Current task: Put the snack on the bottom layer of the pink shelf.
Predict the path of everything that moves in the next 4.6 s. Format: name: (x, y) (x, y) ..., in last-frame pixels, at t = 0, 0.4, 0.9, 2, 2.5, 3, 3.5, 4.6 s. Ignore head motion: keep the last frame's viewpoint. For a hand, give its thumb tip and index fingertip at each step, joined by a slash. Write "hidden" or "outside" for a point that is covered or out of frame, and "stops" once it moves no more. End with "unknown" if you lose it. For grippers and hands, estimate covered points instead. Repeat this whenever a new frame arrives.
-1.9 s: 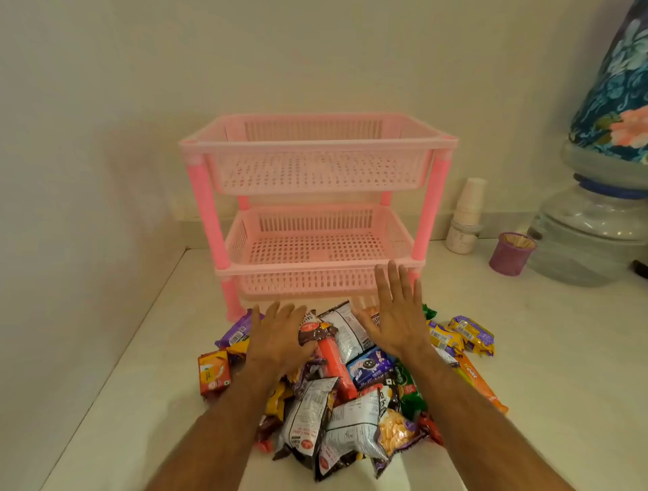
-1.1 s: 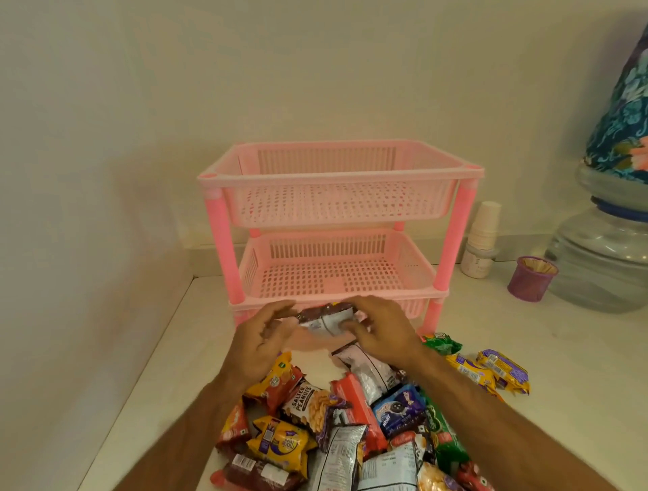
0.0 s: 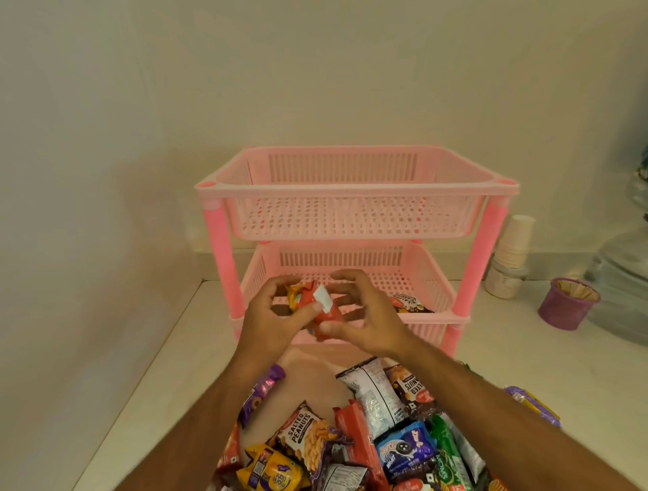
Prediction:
red-orange snack pack with white label: (315, 306) (352, 274) (376, 282) hidden (399, 280) stops
purple snack pack: (261, 391) (261, 391) (274, 370) (348, 272) (353, 274) (350, 267) stops
salted peanuts packet: (308, 436) (308, 436) (308, 436) (308, 436) (317, 425) (329, 337) (351, 263) (341, 295)
long red biscuit pack: (360, 442) (360, 442) (360, 442) (360, 442) (360, 442) (360, 442) (359, 443) (317, 360)
left hand: (319, 305)/(302, 280) (284, 361)/(267, 354) (275, 382)/(263, 363) (321, 406)/(323, 376) (306, 442)/(319, 410) (340, 351)/(312, 334) (355, 413)/(360, 394) (316, 374)/(304, 343)
right hand: (319, 325)/(330, 280) (352, 296)/(365, 268) (373, 286)/(389, 276) (351, 279)/(365, 270) (355, 287)/(356, 280) (314, 323)/(315, 303) (353, 256)/(358, 253) (323, 317)/(321, 290)

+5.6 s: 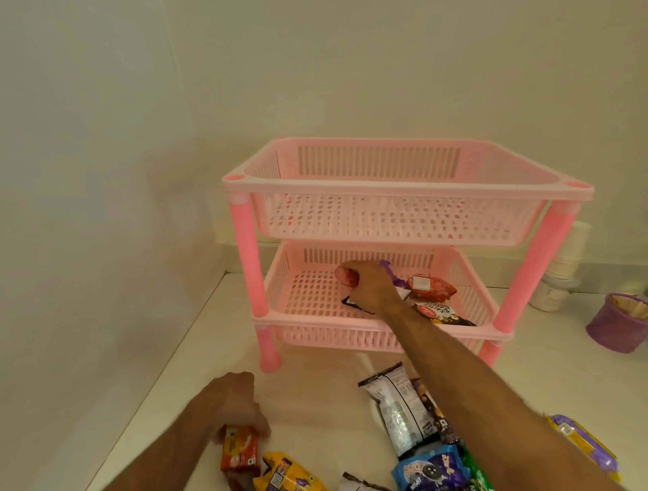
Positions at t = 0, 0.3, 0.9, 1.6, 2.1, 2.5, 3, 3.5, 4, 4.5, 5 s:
salted peanuts packet: (398, 294) (398, 294) (398, 294) (398, 294) (383, 295) (379, 304) (392, 287) stops
small orange biscuit pack: (240, 447) (258, 403) (306, 340) (384, 307) hidden hidden hidden hidden hidden hidden hidden
yellow and purple biscuit pack: (289, 475) (289, 475) (289, 475) outside (293, 450) (319, 394) (328, 327) (327, 272) (310, 281) (320, 285) (320, 285)
brown and red biscuit packs: outside outside outside outside outside outside outside (282, 488) (287, 428) (319, 335) (365, 280)
left hand: (270, 436)/(250, 400) (279, 408)/(268, 358) (328, 347)/(305, 295) outside/(316, 468) outside/(302, 433) (322, 430)/(316, 379) (339, 372)/(309, 317) outside/(290, 466) (302, 445)/(295, 414) (337, 350)/(321, 326) (365, 480)/(355, 432)
right hand: (356, 295)/(344, 273) (345, 303)/(342, 276) (297, 339)/(298, 304) (382, 311)/(375, 292) (384, 315)/(384, 301) (362, 296)/(366, 295) (333, 336)/(330, 303) (333, 282)/(326, 265) (306, 298)/(309, 293) (323, 323)/(318, 305) (366, 284)/(366, 267)

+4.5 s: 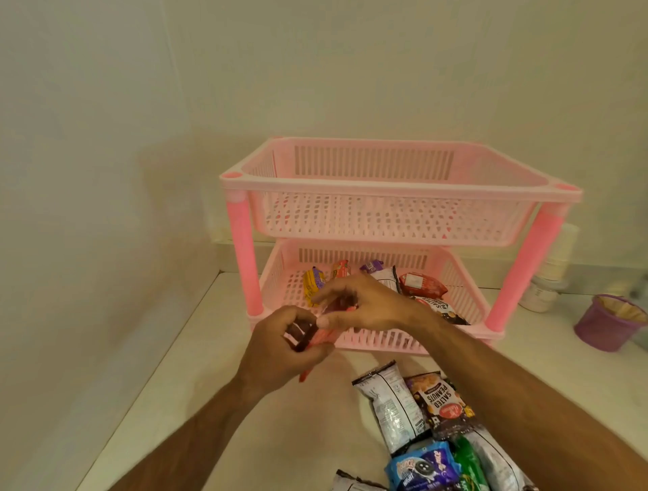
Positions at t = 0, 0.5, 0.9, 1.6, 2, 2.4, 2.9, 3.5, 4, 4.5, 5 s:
brown and red biscuit packs: (316, 330) (359, 277) (336, 299) (343, 305) stops
salted peanuts packet: (357, 482) (357, 482) (338, 475) (343, 327) (348, 284) (298, 296) (307, 303) stops
salted peanuts packet: (392, 406) (392, 406) (392, 406) (392, 406) (392, 406) (404, 411) (380, 408) (357, 320) (354, 261) (317, 268) (317, 275)
left hand: (332, 347)/(316, 324) (359, 475)/(349, 429) (339, 487)/(345, 454) (344, 329)/(320, 313) (348, 356)/(333, 361) (402, 448)/(423, 400) (369, 413)/(378, 375) (372, 342)/(343, 305) (337, 394)/(326, 367) (333, 397)/(320, 351) (334, 396)/(319, 349)
right hand: (318, 320)/(313, 303) (361, 283)/(361, 265) (352, 304)/(339, 296) (344, 348)/(344, 309) (360, 301)/(372, 278) (315, 301)/(306, 295) (311, 293)/(313, 296) (354, 324)/(352, 312) (355, 250)/(365, 246) (321, 278)/(319, 263) (316, 283)/(328, 255)

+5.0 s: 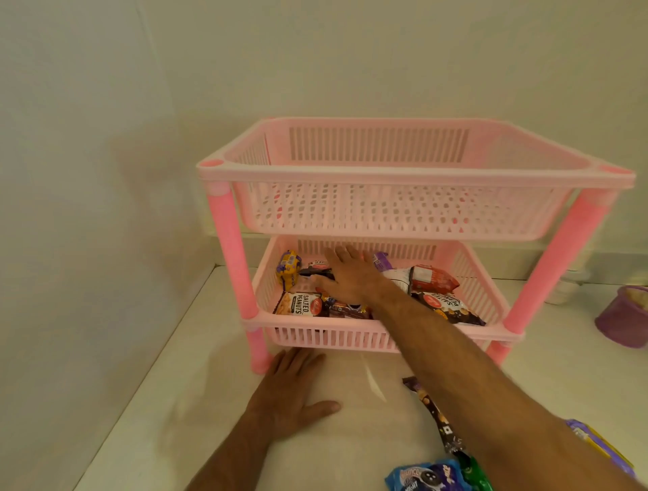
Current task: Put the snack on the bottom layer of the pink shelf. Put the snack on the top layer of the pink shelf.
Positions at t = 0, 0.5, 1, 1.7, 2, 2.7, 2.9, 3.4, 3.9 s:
salted peanuts packet: (435, 417) (435, 417) (435, 417) (435, 417) (435, 417) (455, 386) (504, 304) (316, 129) (333, 162)
yellow and purple biscuit pack: hidden hidden (560, 485) (482, 440) (467, 434) (468, 420) (467, 417) (468, 405) (514, 316)
salted peanuts packet: (522, 480) (522, 480) (526, 486) (431, 443) (438, 444) stops
salted peanuts packet: hidden outside outside outside (367, 483) stops
blue Oreo pack: (426, 478) (426, 478) (448, 473) (351, 418) (373, 411) (366, 425) stops
long green biscuit pack: (474, 474) (474, 474) (474, 474) (405, 475) (412, 474) stops
left hand: (336, 402)/(321, 350) (326, 408)/(320, 371) outside outside/(390, 442) (399, 423)/(384, 391) (427, 363)/(417, 364) (433, 242)/(409, 261) (300, 101)/(287, 103) (415, 136)/(389, 132)
right hand: (315, 279)/(328, 248) (372, 312)/(372, 304) outside/(517, 424) outside/(427, 432) (456, 458)/(440, 410) (471, 432)/(465, 411) (470, 435)/(463, 410) (465, 430)/(457, 389) (497, 343)/(506, 286)

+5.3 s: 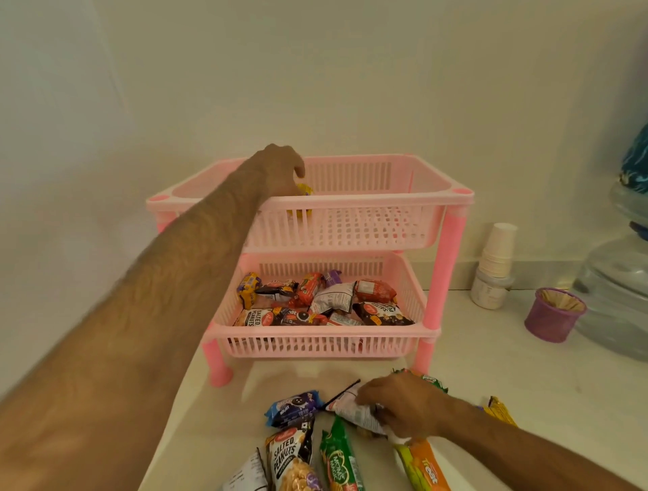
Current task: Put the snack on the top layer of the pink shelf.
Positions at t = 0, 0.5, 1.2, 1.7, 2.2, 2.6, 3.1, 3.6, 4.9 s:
yellow and purple biscuit pack: (302, 197) (296, 198) (278, 198) stops
salted peanuts packet: (359, 409) (380, 272) (341, 121) (326, 182) (310, 211) stops
long orange and lime snack pack: (423, 466) (423, 466) (423, 466) (427, 466) (387, 319) (419, 219) (326, 138) hidden (260, 227)
yellow and purple biscuit pack: (499, 410) (499, 410) (499, 410) (499, 410) (499, 410) (499, 410) (499, 410) (500, 439) (352, 153)
left hand: (304, 188)/(301, 173) (380, 184)/(372, 186) (332, 118)/(317, 106) (320, 192)/(314, 174) (382, 168)/(364, 164) (402, 239)/(418, 196) (326, 156)/(318, 130) (262, 199)/(256, 192) (352, 173)/(348, 136)
right hand: (382, 409)/(355, 394) (400, 286)/(392, 252) (398, 437)/(415, 413) (401, 458)/(404, 419) (386, 312)/(404, 276) (425, 224)/(441, 206) (432, 373)/(452, 359) (491, 447)/(485, 394) (357, 239)/(344, 255)

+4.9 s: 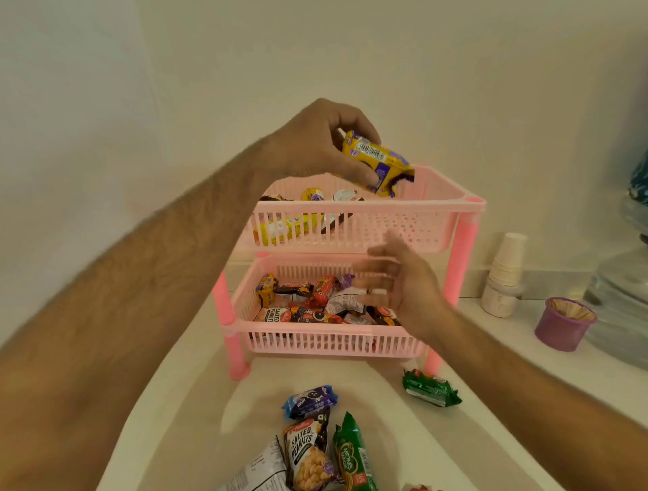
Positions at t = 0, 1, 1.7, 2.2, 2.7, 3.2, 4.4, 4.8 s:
yellow and purple biscuit pack: (377, 163) (370, 204) stops
salted peanuts packet: (309, 452) (310, 428) (391, 185) (334, 138) (330, 186) (365, 192) stops
salted peanuts packet: (260, 471) (260, 471) (260, 471) (260, 471) (254, 458) (294, 416) (380, 128) (401, 173)
left hand: (376, 181)/(372, 149) (392, 167)/(369, 181) (400, 173)/(405, 156) (336, 137)/(330, 112) (319, 203)/(316, 190) (345, 175)/(346, 181) (381, 121)/(364, 111) (399, 174)/(392, 155)
right hand: (377, 241)/(364, 256) (308, 443)/(295, 411) (376, 211)/(400, 167) (266, 452)/(242, 406) (287, 454)/(278, 446) (315, 419)/(295, 401) (329, 367)/(319, 344) (322, 410)/(311, 390)

